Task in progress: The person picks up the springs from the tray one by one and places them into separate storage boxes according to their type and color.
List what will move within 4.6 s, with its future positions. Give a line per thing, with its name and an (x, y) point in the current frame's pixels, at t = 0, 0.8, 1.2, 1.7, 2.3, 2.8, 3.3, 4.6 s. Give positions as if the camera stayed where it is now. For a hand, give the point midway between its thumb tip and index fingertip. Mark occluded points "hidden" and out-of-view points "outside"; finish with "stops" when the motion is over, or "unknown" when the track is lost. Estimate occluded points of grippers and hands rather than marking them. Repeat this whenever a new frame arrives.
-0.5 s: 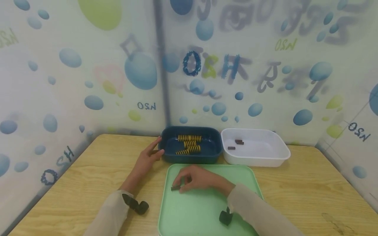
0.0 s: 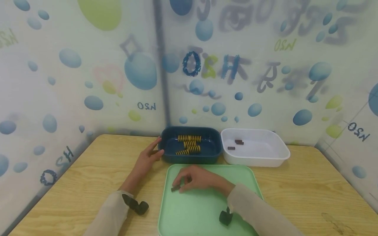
small brown spring: (175, 188) (175, 187) (176, 188) (182, 176) (206, 157) (227, 145) (239, 142) (242, 149)
right hand: (173, 189) (173, 189) (173, 189) (179, 176) (202, 159) (225, 147) (236, 144) (240, 150)

